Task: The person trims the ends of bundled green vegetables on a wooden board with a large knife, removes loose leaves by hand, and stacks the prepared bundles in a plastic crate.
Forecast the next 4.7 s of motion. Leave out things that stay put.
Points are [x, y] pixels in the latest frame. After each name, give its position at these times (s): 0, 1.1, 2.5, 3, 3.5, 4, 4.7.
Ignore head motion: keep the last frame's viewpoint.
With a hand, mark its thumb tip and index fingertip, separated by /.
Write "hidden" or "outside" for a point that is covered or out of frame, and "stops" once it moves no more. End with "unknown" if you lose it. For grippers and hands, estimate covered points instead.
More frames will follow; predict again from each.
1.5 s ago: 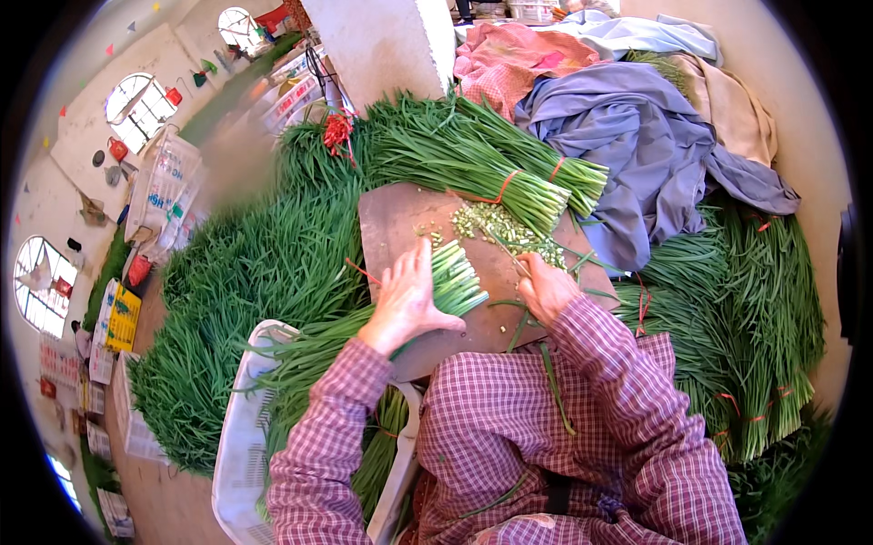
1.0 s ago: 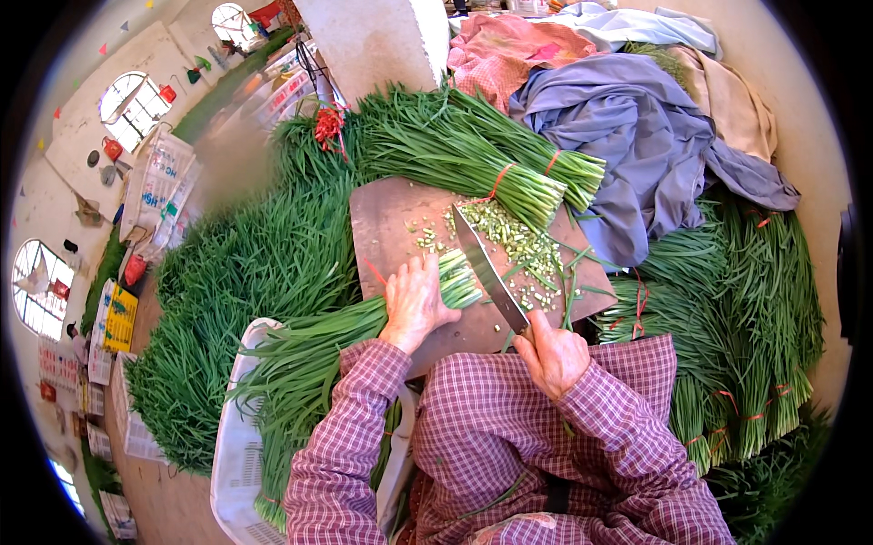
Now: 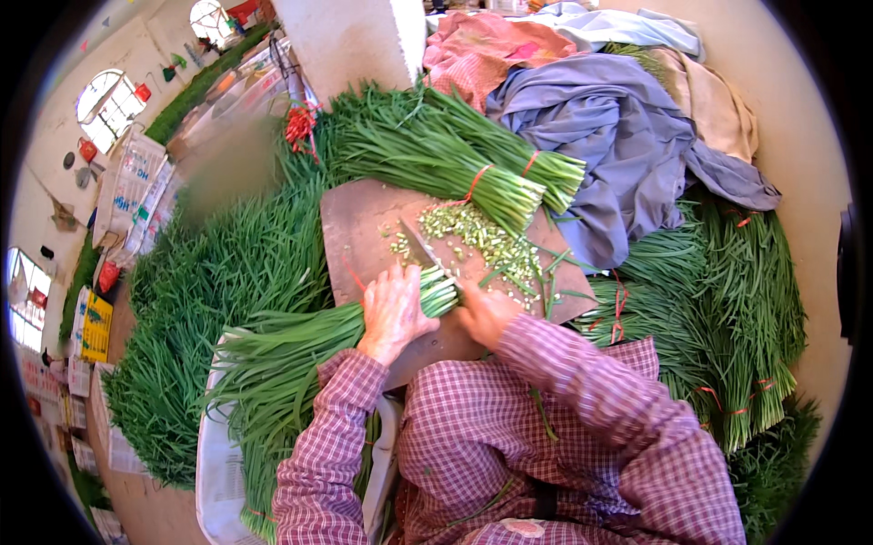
large knife with wooden handle: [439, 262] [471, 298] stops
bundle of green chives tied with red string: [338, 330] [317, 342] [403, 311] [334, 370] [322, 382] [335, 371] [351, 373]
left hand: [428, 320]/[414, 273] [420, 386]/[420, 362] [376, 434]/[347, 383] [343, 429]/[351, 390] [369, 439]/[348, 398] [387, 438]/[367, 402] [407, 456]/[383, 420]
right hand: [460, 309]/[468, 295] [370, 347]/[337, 298] [415, 407]/[416, 348] [398, 453]/[377, 399] [371, 402]/[378, 370] [402, 340]/[410, 337] [391, 345]/[385, 324]

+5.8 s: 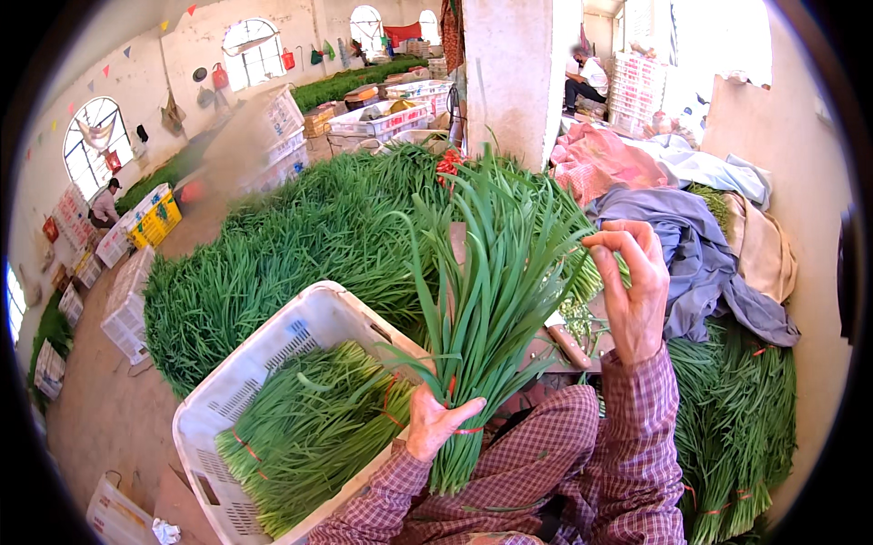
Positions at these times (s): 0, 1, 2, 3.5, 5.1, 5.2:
bundle of green chives tied with red string: [480, 327] [549, 270] [434, 332] [379, 373] [325, 394] [311, 392]
left hand: [482, 402]/[473, 377] [407, 282]/[416, 266] [451, 383]/[444, 269] [363, 394]/[395, 329] [235, 413]/[240, 339] [226, 413]/[229, 341]
right hand: [592, 254]/[595, 242] [579, 250]/[587, 191] [608, 251]/[622, 188] [460, 350]/[476, 342] [524, 369]/[522, 362] [524, 370]/[521, 363]

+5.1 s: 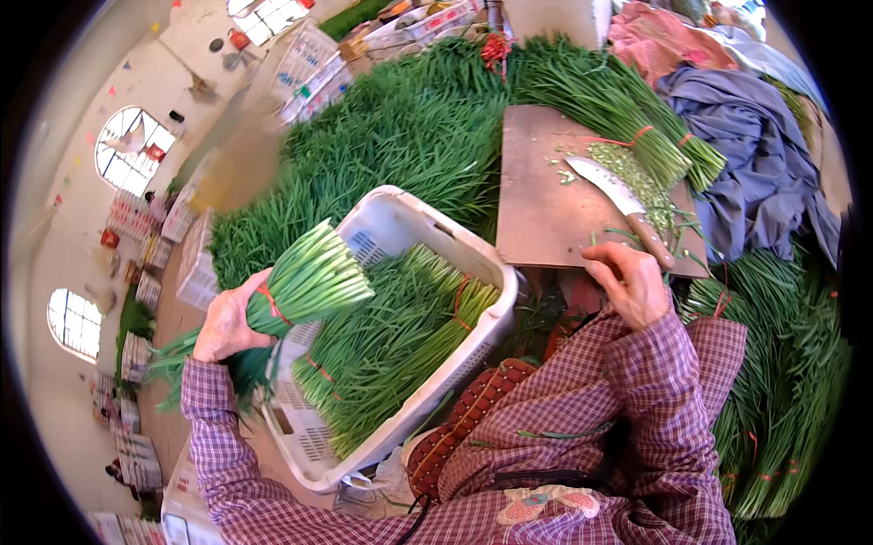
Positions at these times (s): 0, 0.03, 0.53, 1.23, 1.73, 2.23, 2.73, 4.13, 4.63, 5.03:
large knife with wooden handle: [628, 206] [628, 206] [628, 206] [628, 206] [628, 206] [628, 206] [628, 206] [612, 206] [635, 187] [621, 168]
bundle of green chives tied with red string: [259, 313] [251, 311] [384, 289] [423, 291] [374, 302] stops
bundle of green chives with long red string: [747, 277] [747, 277] [747, 277] [747, 277] [747, 277] [754, 282] [770, 328] [478, 236] [479, 232] [488, 228]
left hand: [283, 345]/[279, 269] [276, 346]/[270, 273] [408, 324]/[391, 281] [406, 338]/[392, 299] [353, 329]/[334, 302] [400, 277]/[379, 244] [441, 247]/[438, 216] [533, 240]/[545, 184] [569, 255]/[565, 172] [567, 246]/[573, 177]
right hand: [591, 266]/[589, 257] [591, 267]/[588, 258] [715, 287]/[710, 281] [701, 418]/[705, 413] [702, 347]/[713, 326] [721, 284]/[734, 243] [757, 319]/[763, 274] [618, 235]/[627, 210] [630, 232]/[641, 220] [602, 200]/[616, 191]

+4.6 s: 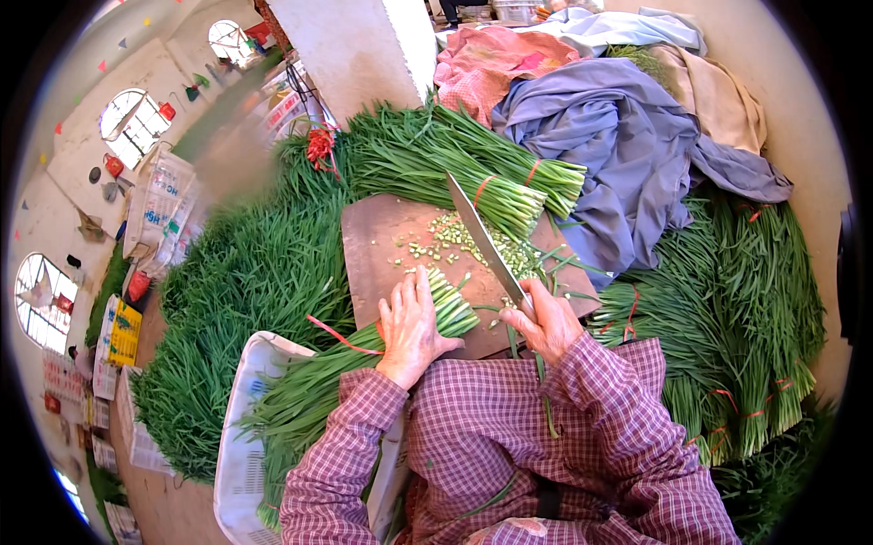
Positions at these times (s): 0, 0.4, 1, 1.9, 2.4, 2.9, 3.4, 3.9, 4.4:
large knife with wooden handle: [496, 262] [478, 240] [584, 235] [481, 301] [475, 299] [474, 304] [472, 309] [473, 269] [475, 280]
left hand: [455, 344]/[420, 267] [448, 339]/[428, 273] [440, 329]/[410, 266] [448, 327]/[423, 286] [448, 329]/[426, 290] [448, 328]/[427, 289] [446, 323]/[424, 286] [472, 382]/[451, 352] [445, 413]/[430, 384]
right hand: [505, 309]/[517, 285] [468, 282]/[483, 260] [597, 286]/[604, 253] [513, 351]/[527, 341] [499, 328]/[510, 321] [499, 333]/[511, 327] [501, 331]/[507, 326] [492, 304]/[482, 249] [392, 360]/[356, 312]

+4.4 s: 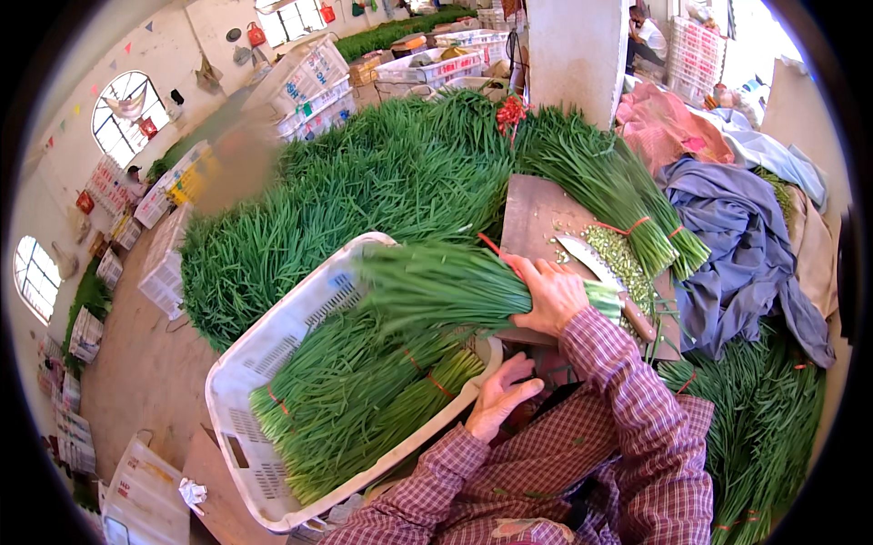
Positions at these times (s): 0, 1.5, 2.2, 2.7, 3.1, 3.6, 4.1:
bundle of green chives with long red string: [484, 289] [485, 334] [481, 341] [479, 334] [483, 335] [495, 337] [505, 341]
left hand: [536, 381]/[523, 354] [467, 394]/[473, 354] [470, 391]/[471, 354] [472, 373]/[470, 345] [488, 385]/[479, 351] [502, 394]/[492, 357] [513, 397]/[500, 358]
right hand: [515, 315]/[512, 258] [575, 301]/[576, 286] [588, 319]/[583, 325] [531, 401]/[533, 395] [538, 378]/[537, 373] [533, 319]/[539, 315] [527, 333]/[532, 311]

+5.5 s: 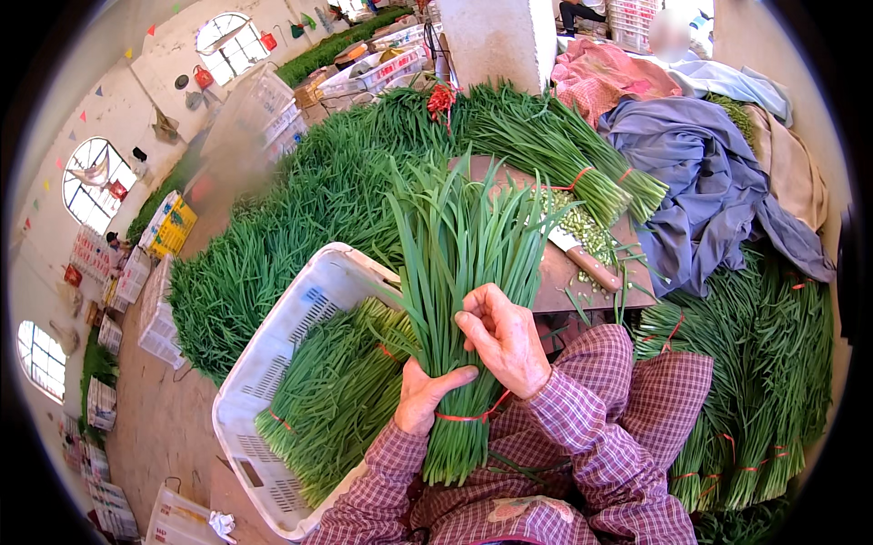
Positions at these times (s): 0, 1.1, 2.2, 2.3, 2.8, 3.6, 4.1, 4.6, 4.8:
bundle of green chives with long red string: [461, 320] [427, 320] [412, 317] [411, 315] [403, 314] [455, 292] [403, 308] [406, 310] [384, 319]
left hand: [473, 372]/[459, 338] [416, 358]/[411, 328] [403, 362]/[392, 332] [405, 363]/[394, 334] [381, 343]/[373, 313] [424, 357]/[448, 340] [408, 327]/[426, 310] [396, 338]/[411, 316] [381, 338]/[386, 318]
right hand: [461, 320]/[467, 310] [445, 330]/[450, 291] [465, 305]/[472, 298] [479, 286]/[490, 269] [544, 242]/[560, 212] [491, 347]/[457, 340] [503, 336]/[507, 322] [544, 260]/[550, 254] [492, 342]/[499, 313]

